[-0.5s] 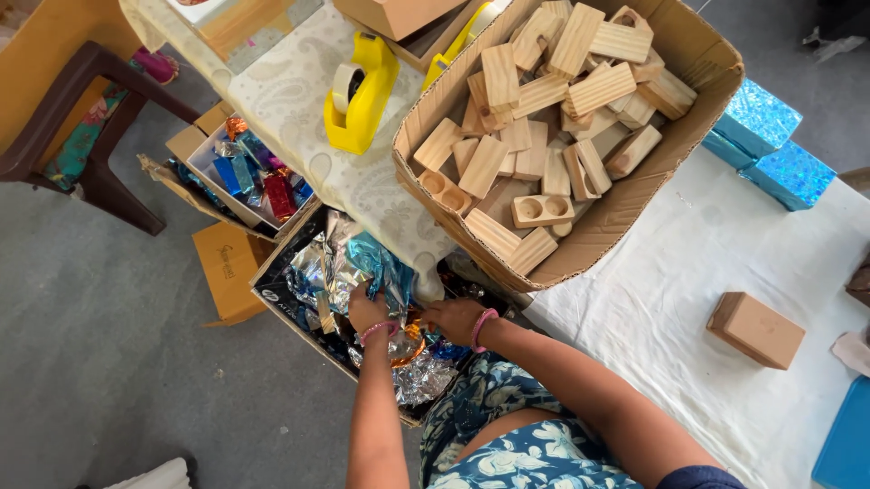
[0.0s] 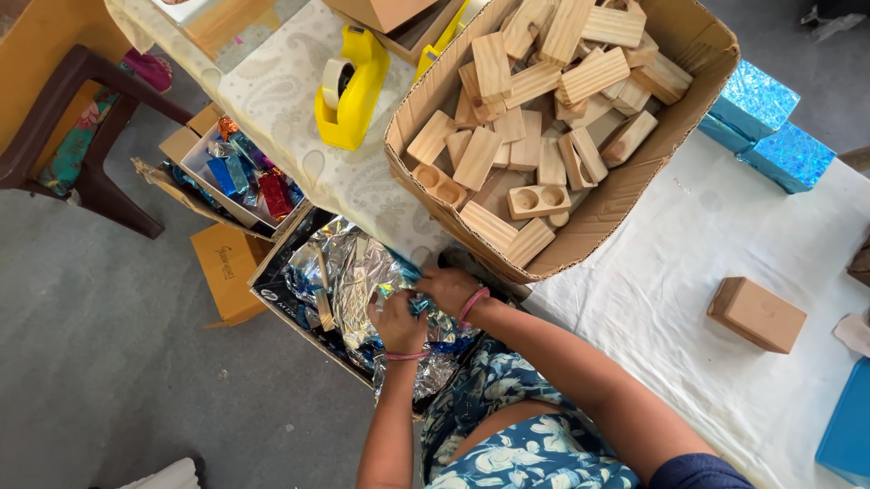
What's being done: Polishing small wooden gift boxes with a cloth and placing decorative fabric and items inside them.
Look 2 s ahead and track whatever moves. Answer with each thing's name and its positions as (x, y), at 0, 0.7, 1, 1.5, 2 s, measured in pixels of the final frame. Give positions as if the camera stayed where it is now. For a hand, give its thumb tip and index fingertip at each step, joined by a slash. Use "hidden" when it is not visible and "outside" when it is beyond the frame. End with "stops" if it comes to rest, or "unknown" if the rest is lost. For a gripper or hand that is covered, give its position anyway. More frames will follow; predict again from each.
blue and silver foil wrapping sheet: (401, 283) (396, 282) (394, 278) (403, 279) (417, 295)
left hand: (421, 305)/(412, 295) (418, 311)/(387, 277) (417, 310)/(393, 276) (404, 295)/(381, 272) (384, 294)/(377, 273)
right hand: (433, 295)/(419, 290) (422, 299)/(417, 292) (424, 303)/(408, 301) (453, 306)/(442, 302) (498, 351)/(478, 338)

